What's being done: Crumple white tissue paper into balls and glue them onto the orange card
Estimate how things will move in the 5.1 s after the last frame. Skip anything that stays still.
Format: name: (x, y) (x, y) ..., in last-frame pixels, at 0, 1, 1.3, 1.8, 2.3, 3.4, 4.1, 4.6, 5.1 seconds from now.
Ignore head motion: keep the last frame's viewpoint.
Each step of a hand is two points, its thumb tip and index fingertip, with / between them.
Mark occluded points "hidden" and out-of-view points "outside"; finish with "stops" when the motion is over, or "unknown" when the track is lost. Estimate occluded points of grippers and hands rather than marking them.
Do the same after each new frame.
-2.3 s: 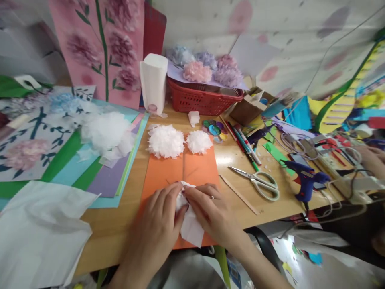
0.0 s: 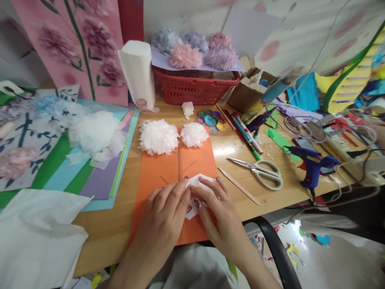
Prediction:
folded white tissue paper: (195, 195) (200, 200) (198, 202) (199, 204) (202, 203) (201, 201) (196, 200) (198, 204) (193, 201)
left hand: (182, 204)/(190, 188) (189, 216)/(200, 204) (189, 217)/(199, 204) (187, 212)/(200, 193) (186, 214)/(201, 198) (185, 215)/(205, 202) (190, 217)/(204, 199) (188, 216)/(202, 201) (190, 218)/(201, 205)
right hand: (201, 203)/(188, 190) (198, 181)/(199, 172) (201, 190)/(197, 182) (208, 198)/(200, 185) (223, 196)/(215, 199) (218, 196)/(218, 189) (200, 235)/(203, 217) (217, 207)/(212, 187) (204, 192)/(196, 190)

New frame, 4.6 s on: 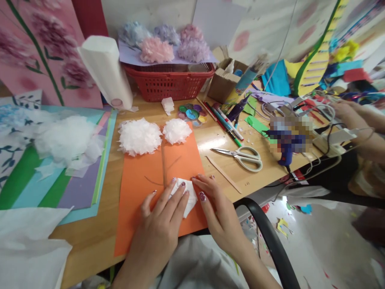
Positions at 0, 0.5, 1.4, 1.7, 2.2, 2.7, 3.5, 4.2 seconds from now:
folded white tissue paper: (185, 196) (181, 194) (178, 199) (176, 199) (178, 199) (184, 196) (233, 175) (166, 203)
large white tissue sheet: (30, 250) (30, 250) (30, 250) (30, 250) (30, 250) (41, 250) (186, 201) (176, 209)
left hand: (177, 208)/(190, 192) (178, 210)/(189, 196) (172, 208)/(182, 203) (178, 204)/(183, 203) (176, 206)/(165, 205) outside (169, 184)/(164, 174) (154, 182)/(159, 185)
right hand: (203, 196)/(197, 178) (190, 184)/(183, 182) (177, 180)/(181, 186) (177, 178)/(181, 185) (169, 190)/(175, 194) (175, 185)/(184, 182) (216, 174)/(215, 166) (167, 212)/(164, 215)

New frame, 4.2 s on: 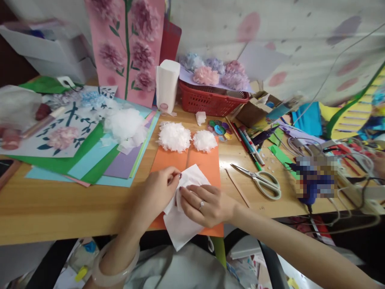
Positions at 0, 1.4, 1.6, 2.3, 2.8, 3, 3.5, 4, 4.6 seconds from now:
folded white tissue paper: (185, 197) (191, 205) (192, 202) hidden hidden hidden hidden hidden hidden
large white tissue sheet: (188, 209) (195, 204) (195, 207) (198, 209) (199, 211) stops
left hand: (179, 175)/(181, 180) (184, 196)/(190, 194) (184, 200)/(191, 197) (185, 207)/(193, 199) (183, 210)/(193, 201) (185, 210)/(193, 203) (187, 204)/(190, 191) (185, 205)/(192, 197) (189, 209)/(194, 194)
right hand: (185, 205)/(181, 207) (197, 238)/(190, 213) (208, 190)/(201, 180) (193, 176)/(194, 180) (185, 180)/(185, 169) (186, 182)/(185, 174) (206, 199)/(188, 194) (210, 182)/(207, 186) (203, 185)/(199, 184)

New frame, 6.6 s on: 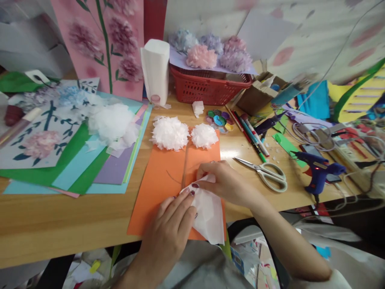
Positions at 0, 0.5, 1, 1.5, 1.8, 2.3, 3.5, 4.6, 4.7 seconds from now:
large white tissue sheet: (205, 209) (199, 210) (208, 209) (206, 208) (202, 205) (206, 208) (202, 194) stops
left hand: (188, 214)/(196, 211) (187, 210)/(194, 197) (195, 212)/(197, 197) (200, 215)/(206, 206) (200, 212)/(205, 200) (198, 216)/(201, 205) (199, 203)/(200, 196) (202, 200)/(203, 189) (204, 200)/(203, 186)
right hand: (196, 182)/(198, 184) (204, 212)/(194, 211) (220, 191)/(210, 188) (214, 194)/(206, 194) (218, 210)/(206, 199) (225, 198)/(222, 199) (215, 181)/(215, 178) (217, 189)/(220, 196) (217, 189)/(220, 195)

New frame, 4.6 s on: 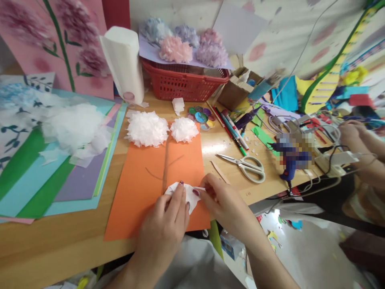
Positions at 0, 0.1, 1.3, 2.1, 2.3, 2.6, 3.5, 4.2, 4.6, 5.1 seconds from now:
large white tissue sheet: (185, 197) (185, 197) (179, 194) (184, 202) (181, 205) (175, 204) (175, 202) (180, 208) stops
left hand: (185, 202)/(186, 191) (187, 202)/(185, 188) (184, 202)/(186, 193) (181, 206)/(190, 201) (180, 209)/(189, 208) unknown
right hand: (200, 189)/(204, 195) (200, 189)/(203, 195) (190, 198)/(186, 199) (197, 206)/(194, 195) (195, 206)/(185, 196) (193, 207)/(184, 197) (190, 205)/(182, 198) (192, 207)/(182, 200) (192, 209)/(181, 208) (188, 220)/(180, 209)

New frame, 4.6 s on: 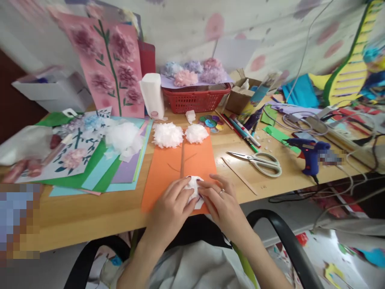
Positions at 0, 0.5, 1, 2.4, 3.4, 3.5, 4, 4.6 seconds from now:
large white tissue sheet: (194, 191) (194, 191) (193, 182) (163, 184) (174, 179) (175, 180) (180, 184) (177, 181)
left hand: (193, 196)/(196, 194) (190, 202)/(196, 187) (189, 187)/(193, 177) (154, 165)/(162, 166) (170, 174)/(172, 165) (168, 174)/(171, 167) (172, 169)/(178, 169) (172, 166)/(173, 164)
right hand: (206, 194)/(197, 194) (203, 202)/(196, 194) (206, 177)/(197, 179) (167, 194)/(162, 186) (179, 176)/(172, 175) (179, 176)/(173, 176) (195, 179)/(182, 165) (187, 196)/(179, 192)

